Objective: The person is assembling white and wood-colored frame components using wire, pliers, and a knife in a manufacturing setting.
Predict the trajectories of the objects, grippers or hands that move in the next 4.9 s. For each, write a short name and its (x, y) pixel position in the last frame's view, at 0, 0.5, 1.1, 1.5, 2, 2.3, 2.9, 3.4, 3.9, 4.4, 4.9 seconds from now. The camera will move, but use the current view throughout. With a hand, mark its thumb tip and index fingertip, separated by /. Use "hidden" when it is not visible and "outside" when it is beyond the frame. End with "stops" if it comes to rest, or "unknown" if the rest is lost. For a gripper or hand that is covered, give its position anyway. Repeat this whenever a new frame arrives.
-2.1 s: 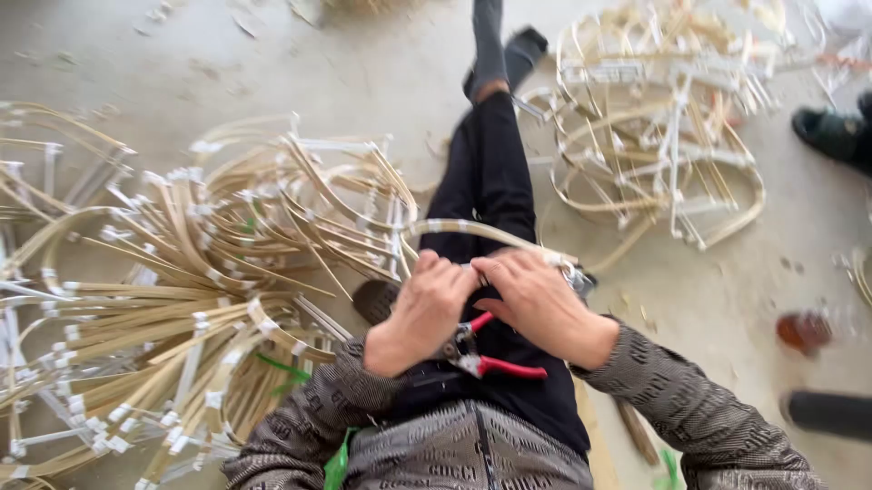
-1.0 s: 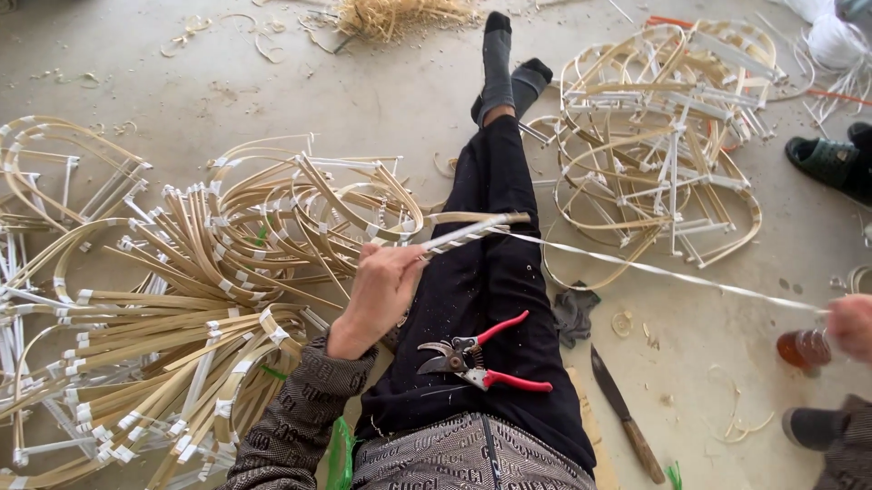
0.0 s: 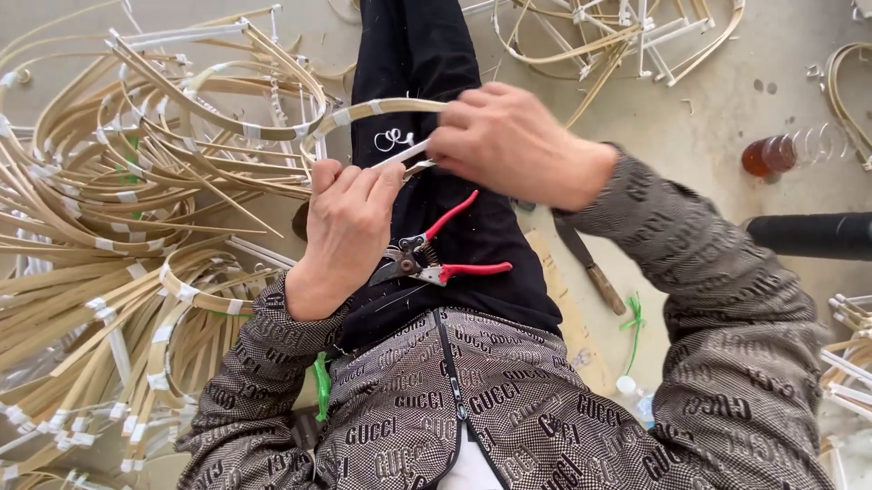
curved bamboo frame with white crossbar: (388, 139) (393, 153) (385, 131) (396, 138) (395, 149) (420, 147) (398, 113) (436, 175) (423, 156) (419, 144) (399, 132)
thin white wrapping strip: (409, 157) (524, 180) (490, 155) (506, 132) (525, 94) (509, 137) (455, 141) (505, 119) (525, 139) (441, 203) (401, 176)
left hand: (397, 180)/(399, 163) (410, 190)/(411, 186) (382, 174)/(385, 160) (384, 180)/(386, 164) (386, 187)/(391, 170) (387, 198)/(392, 181) (362, 170)/(363, 153) (435, 219)/(424, 198) (400, 187)/(400, 175) (398, 180)/(404, 148) (380, 169)/(372, 122)
right hand: (442, 166)/(444, 149) (566, 128)/(553, 137) (517, 196)/(514, 191) (543, 144)/(544, 147) (569, 116)/(570, 119) (543, 85)/(549, 93) (530, 182)/(537, 176) (567, 48)/(571, 48) (579, 131)/(588, 127) (464, 207)/(469, 167) (433, 187)/(431, 170)

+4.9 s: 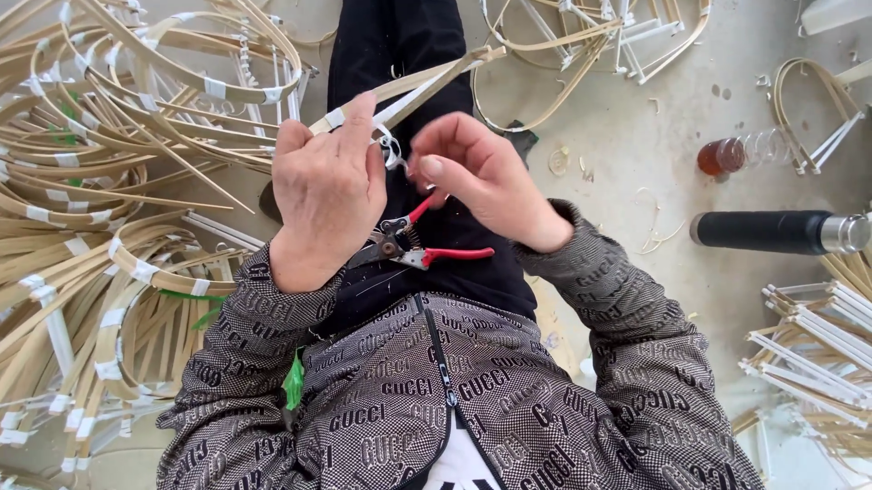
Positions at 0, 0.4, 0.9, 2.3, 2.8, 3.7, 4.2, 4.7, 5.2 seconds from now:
curved bamboo frame with white crossbar: (398, 103) (392, 114) (413, 115) (427, 119) (396, 140) (420, 145) (422, 153) (357, 50) (366, 28)
thin white wrapping strip: (395, 152) (406, 143) (401, 158) (436, 188) (445, 163) (453, 127) (524, 75) (538, 136) (371, 58)
left hand: (374, 143)/(370, 89) (385, 140)/(376, 90) (380, 159)/(376, 142) (386, 145)/(376, 130) (423, 198)/(419, 197) (407, 178)/(396, 162) (424, 171)/(416, 166) (339, 70)/(333, 65) (336, 22)/(331, 1)
right hand: (429, 167)/(427, 148) (414, 160)/(418, 155) (429, 170)/(423, 173) (452, 154)/(450, 152) (452, 148)/(457, 148) (454, 124)/(466, 115) (488, 91)/(512, 79) (588, 300)/(620, 94) (709, 165)/(694, 148)

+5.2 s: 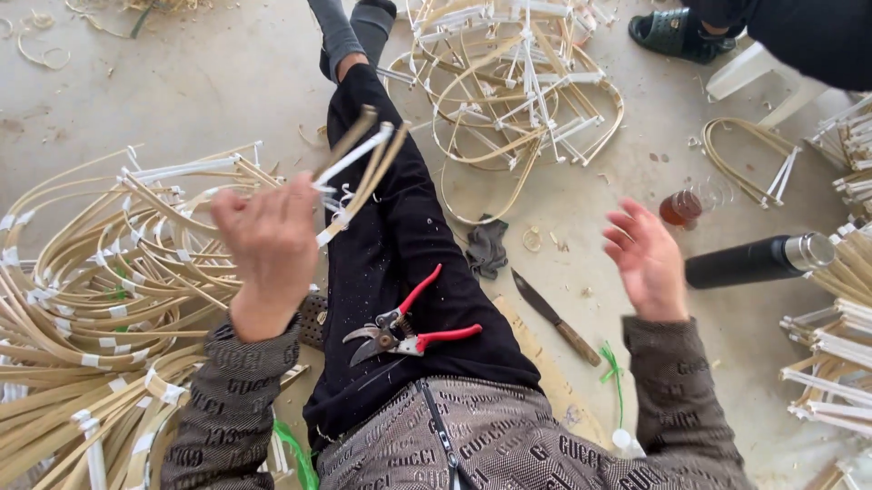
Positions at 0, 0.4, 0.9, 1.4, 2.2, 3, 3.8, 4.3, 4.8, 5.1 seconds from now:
curved bamboo frame with white crossbar: (331, 184) (363, 196) (342, 201) (359, 233) (363, 223) (284, 224) (386, 237) (369, 256) (377, 265) (377, 265)
thin white wrapping strip: (338, 201) (351, 220) (350, 236) (362, 214) (387, 203) (398, 238) (361, 262) (360, 257) (408, 223) (399, 210)
left hand: (310, 185)/(305, 174) (344, 205)/(341, 178) (314, 212)/(319, 184) (355, 244)/(347, 236) (361, 242)/(359, 223) (249, 210)/(240, 209) (367, 247)/(356, 226) (366, 263)/(358, 245) (381, 270)/(374, 254) (377, 275)/(372, 258)
right hand: (637, 215)/(622, 204) (357, 209)/(356, 188) (344, 219)/(339, 214) (369, 196)/(374, 198) (391, 214)/(387, 204) (505, 267)/(514, 268) (363, 262)/(347, 229) (364, 261)/(334, 223) (389, 230)/(393, 225) (386, 216)/(393, 207)

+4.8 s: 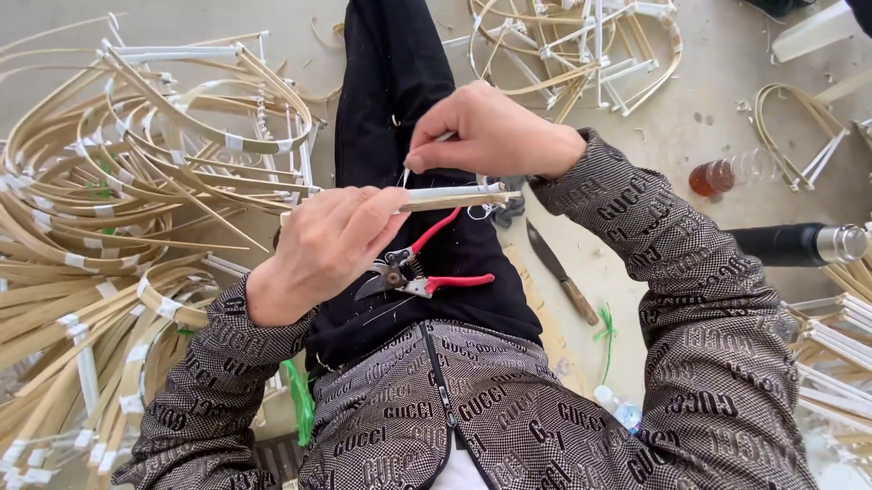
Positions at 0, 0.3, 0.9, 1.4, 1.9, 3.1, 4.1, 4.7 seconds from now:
curved bamboo frame with white crossbar: (398, 201) (397, 202) (378, 197) (393, 185) (396, 158) (394, 194) (400, 198) (392, 176)
thin white wrapping strip: (436, 157) (428, 139) (410, 163) hidden hidden (396, 155) (399, 144) (483, 139)
left hand: (401, 208)/(397, 189) (396, 213)/(393, 193) (397, 226)/(399, 212) (398, 174)/(390, 163) (386, 188)/(385, 168) (408, 215)/(406, 201) (407, 219)/(396, 195) (387, 189)/(386, 164)
right hand: (414, 162)/(418, 156) (413, 145)/(421, 135) (407, 149)/(415, 142) (415, 188)/(426, 172) (438, 155)/(436, 146) (398, 135)/(405, 124) (403, 125)/(414, 117) (450, 167)/(451, 158)

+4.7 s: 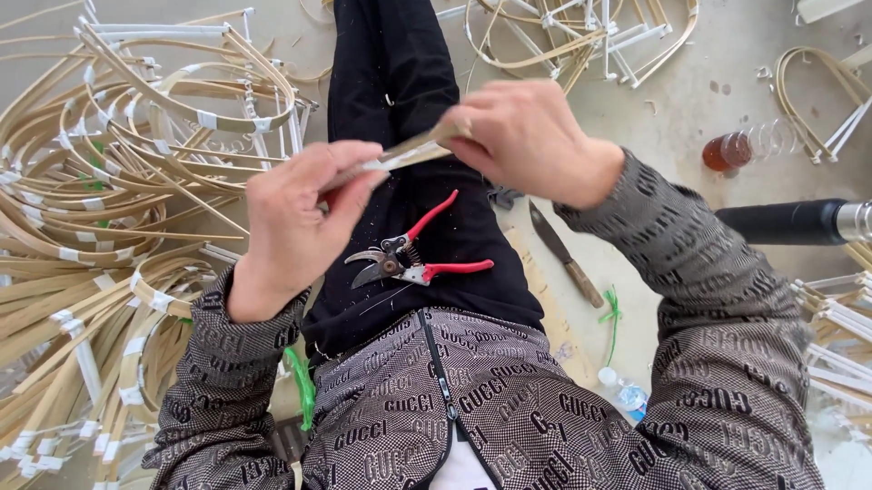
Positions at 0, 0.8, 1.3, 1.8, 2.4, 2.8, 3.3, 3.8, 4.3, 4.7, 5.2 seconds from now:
curved bamboo frame with white crossbar: (381, 161) (378, 153) (356, 140) (368, 137) (339, 167) (335, 196) (346, 185) (374, 197) (378, 164) (385, 183) (368, 152)
thin white wrapping strip: (479, 117) (595, 106) (408, 212) (406, 197) (351, 177) (316, 232) (346, 205) (406, 183) (434, 144) (430, 91) (472, 185)
left hand: (377, 175)/(374, 148) (366, 158)/(365, 136) (355, 138)/(349, 137) (356, 155)/(352, 135) (308, 170)/(297, 145) (270, 228)/(253, 196) (315, 206)/(303, 183) (403, 219)/(391, 206) (380, 171)/(378, 139) (407, 202)/(397, 186) (368, 162)/(365, 134)
right hand: (445, 146)/(445, 137) (451, 158)/(456, 149) (383, 156)/(365, 138) (389, 167)/(384, 164) (391, 188)/(402, 188) (367, 241)/(374, 232) (379, 209)/(394, 195) (411, 161)/(427, 143) (444, 203)/(431, 185) (397, 107)/(399, 91) (444, 199)/(434, 186)

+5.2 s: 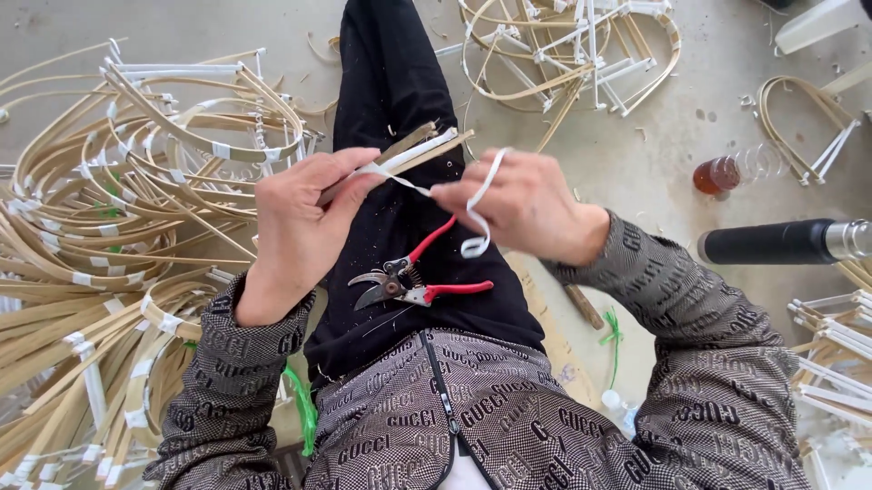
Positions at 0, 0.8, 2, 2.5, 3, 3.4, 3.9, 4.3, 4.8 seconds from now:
curved bamboo frame with white crossbar: (375, 166) (358, 165) (330, 167) (362, 148) (344, 168) (361, 178) (370, 168) (359, 168) (374, 170)
thin white wrapping strip: (474, 197) (430, 183) (424, 222) (378, 167) (419, 169) (420, 144) (421, 175) (482, 53) (415, 139)
left hand: (375, 176)/(372, 149) (328, 166)/(331, 137) (309, 181)/(299, 163) (363, 153)/(361, 124) (402, 172)/(391, 162) (421, 190)/(410, 179) (395, 176)/(393, 152) (401, 183)/(397, 165) (406, 183)/(401, 165)
right hand: (448, 211)/(437, 199) (424, 211)/(419, 198) (362, 171)/(343, 168) (396, 181)/(397, 177) (445, 178)/(448, 169) (424, 129)/(443, 117) (438, 180)/(445, 173) (402, 151)/(414, 135) (428, 128)/(434, 122)

